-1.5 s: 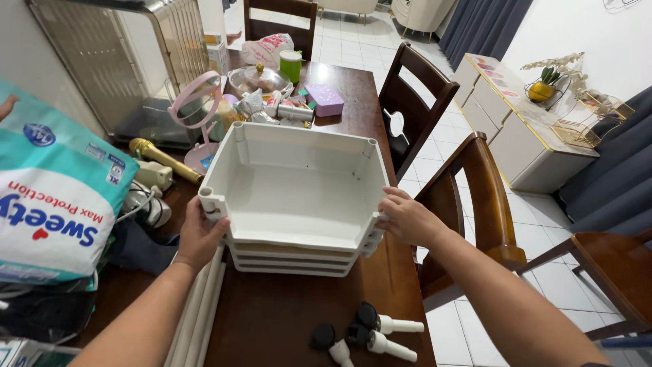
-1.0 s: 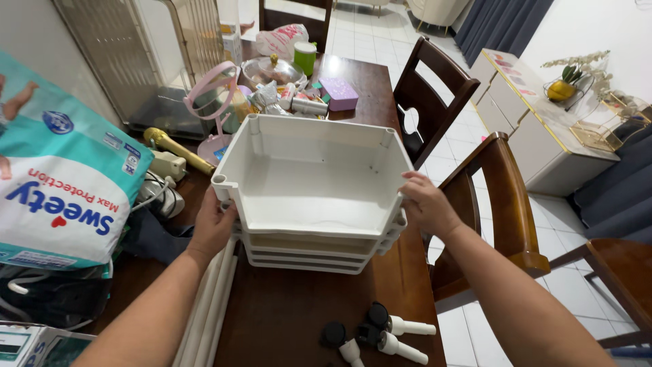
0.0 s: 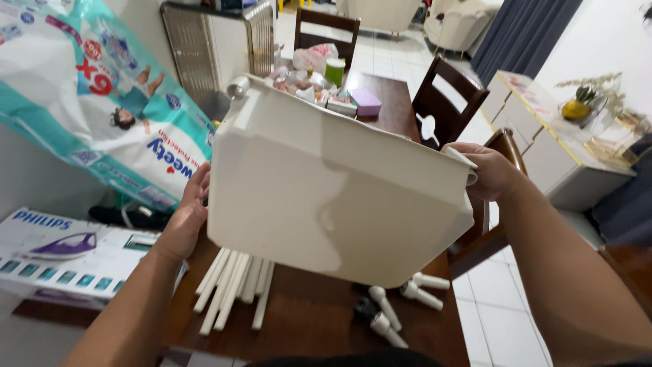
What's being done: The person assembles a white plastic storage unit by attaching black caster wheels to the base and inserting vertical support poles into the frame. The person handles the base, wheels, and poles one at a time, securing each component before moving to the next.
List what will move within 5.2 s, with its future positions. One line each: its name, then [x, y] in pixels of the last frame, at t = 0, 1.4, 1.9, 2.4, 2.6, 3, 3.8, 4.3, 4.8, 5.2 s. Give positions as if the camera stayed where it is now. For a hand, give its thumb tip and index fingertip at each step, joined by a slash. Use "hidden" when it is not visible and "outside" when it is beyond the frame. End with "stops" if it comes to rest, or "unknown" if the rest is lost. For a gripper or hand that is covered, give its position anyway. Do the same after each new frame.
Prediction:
white plastic base tray: [336, 189] [329, 317] [353, 335] [332, 352] outside [296, 365] [303, 362] [287, 345] [274, 341] [261, 350]
black caster wheel with white stem: [381, 325] hidden hidden hidden hidden hidden hidden hidden [399, 332] [401, 298]
left hand: [205, 204]/[206, 162] [220, 337]/[237, 333] outside/[262, 358] outside outside outside [169, 358]/[211, 333] [197, 354]/[215, 352] outside/[200, 366] outside
right hand: [453, 153]/[442, 160] [448, 246]/[414, 253] [470, 266]/[434, 269] [467, 301]/[420, 283] [463, 345]/[412, 284] [424, 359]/[388, 294] [415, 326]/[386, 290] [408, 274]/[401, 267] [399, 341]/[403, 330] [407, 309]/[402, 314]

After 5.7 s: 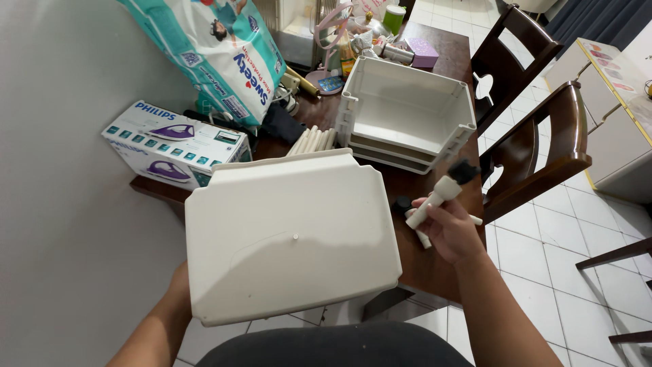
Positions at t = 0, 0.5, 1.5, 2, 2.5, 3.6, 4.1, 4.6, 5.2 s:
white plastic base tray: [292, 238] [300, 252] [335, 236] [333, 227] [323, 230] [310, 223] [310, 226] [313, 228] [291, 285]
black caster wheel with white stem: [445, 190] [441, 199] [467, 195] [460, 193] [444, 197] [426, 220] [406, 229] [412, 226] [395, 246]
left hand: [220, 241]/[231, 243] [222, 252]/[240, 252] [261, 225]/[280, 228] [265, 222]/[279, 225] [258, 231]/[272, 233] [251, 239]/[266, 232] [254, 238]/[263, 241] [256, 243]/[269, 244] [248, 330]/[253, 312]
right hand: [431, 207]/[428, 196] [415, 213]/[418, 199] [455, 202]/[456, 185] [451, 195]/[451, 184] [437, 199]/[434, 188] [406, 238]/[410, 228] [394, 246]/[397, 242] [398, 246]/[401, 237] [389, 269]/[385, 253]

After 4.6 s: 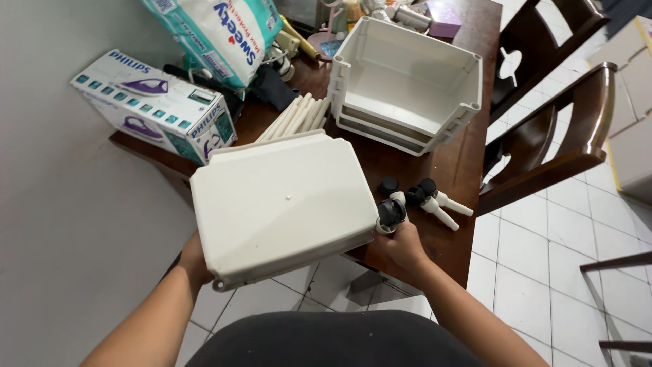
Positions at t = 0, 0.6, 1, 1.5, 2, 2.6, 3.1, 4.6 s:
white plastic base tray: [284, 206] [247, 262] [218, 293] [203, 305] [244, 283] [268, 263] [269, 268] [260, 260]
black caster wheel with white stem: [390, 215] [362, 234] [336, 245] [324, 251] [350, 230] [365, 215] [364, 217] [357, 222]
left hand: [219, 215]/[237, 217] [191, 302]/[204, 284] [157, 351]/[175, 325] outside/[159, 348] [188, 352]/[205, 329] [198, 337]/[225, 319] [207, 327]/[216, 316] [179, 320]/[200, 301]
right hand: [373, 234]/[377, 226] [352, 258]/[352, 241] [333, 268]/[329, 246] [319, 268]/[316, 246] [344, 247]/[342, 225] [359, 233]/[355, 213] [362, 233]/[360, 221] [354, 240]/[360, 216]

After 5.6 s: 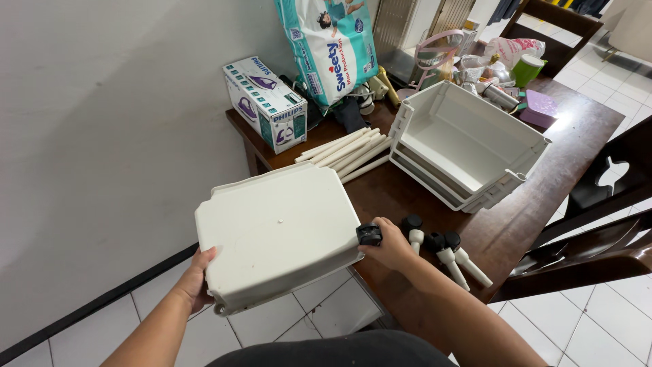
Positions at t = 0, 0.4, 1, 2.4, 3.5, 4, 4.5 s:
white plastic base tray: [279, 230] [278, 231] [277, 237] [282, 235] [284, 232] [283, 238] [304, 204]
black caster wheel with white stem: [368, 236] [366, 234] [364, 245] [366, 245] [383, 239] [387, 245] [408, 180]
black caster wheel with white stem: [415, 233] [415, 233] [415, 233] [415, 233] [415, 233] [406, 238] [429, 258]
left hand: [217, 245]/[213, 239] [216, 243]/[214, 238] [214, 249]/[213, 241] [218, 250]/[213, 242] [218, 247]/[213, 235] [220, 261]/[212, 243] [250, 244]/[244, 229]
right hand: [360, 250]/[370, 233] [354, 249]/[371, 233] [358, 236]/[369, 224] [367, 259]/[380, 248] [371, 215]/[383, 211] [409, 259]/[417, 233] [410, 258]/[415, 253]

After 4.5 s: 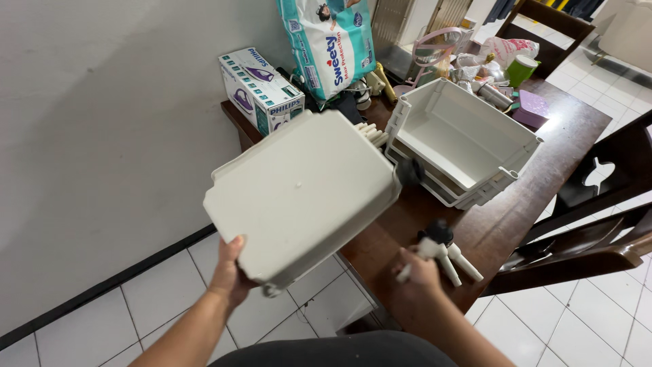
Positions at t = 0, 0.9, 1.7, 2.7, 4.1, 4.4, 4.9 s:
white plastic base tray: [301, 196] [306, 187] [281, 220] [287, 232] [287, 235] [295, 233] [291, 232]
black caster wheel with white stem: [405, 173] [361, 91] [255, 118] [270, 147] [270, 149] [277, 148] [272, 147]
black caster wheel with white stem: [426, 250] [386, 219] [410, 208] [385, 218] [375, 223] [393, 228] [389, 224]
black caster wheel with white stem: [445, 261] [445, 261] [445, 261] [445, 261] [445, 261] [439, 252] [434, 243]
left hand: [247, 235]/[239, 220] [230, 247]/[234, 240] [209, 244]/[237, 243] [223, 249]/[244, 254] [228, 252]/[245, 255] [229, 241]/[241, 235] [223, 244]/[235, 241]
right hand: [403, 251]/[408, 247] [374, 234]/[356, 234] [398, 212]/[397, 214] [377, 240]/[379, 219] [374, 215]/[373, 226] [380, 217]/[379, 221] [424, 252]/[431, 235]

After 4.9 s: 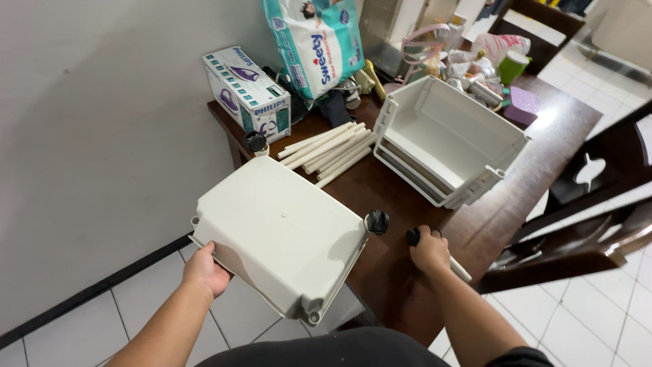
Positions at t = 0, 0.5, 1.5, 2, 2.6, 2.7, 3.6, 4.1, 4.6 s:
white plastic base tray: [279, 230] [289, 235] [284, 232] [282, 228] [291, 225] [296, 223] [320, 222] stops
black caster wheel with white stem: [258, 145] [259, 148] [256, 144] [257, 141] [260, 140] [261, 140] [263, 155] stops
black caster wheel with white stem: [375, 222] [381, 224] [380, 219] [378, 216] [386, 208] [390, 203] [401, 182] stops
black caster wheel with white stem: [420, 241] [420, 239] [416, 190] [418, 246] [399, 237] [396, 237] [409, 252] [409, 263] [401, 262]
left hand: [210, 245]/[222, 241] [218, 250]/[229, 246] [214, 248]/[226, 245] [213, 242]/[219, 235] [228, 245]/[229, 238] [236, 247]/[236, 242] [265, 261]/[275, 269] [270, 261]/[280, 269] [269, 265]/[279, 271]
right hand: [413, 248]/[420, 231] [418, 230]/[429, 212] [429, 177]/[427, 159] [410, 242]/[418, 224] [403, 231]/[409, 211] [400, 235]/[406, 212] [399, 256]/[412, 229] [394, 268]/[408, 245] [392, 243]/[398, 253]

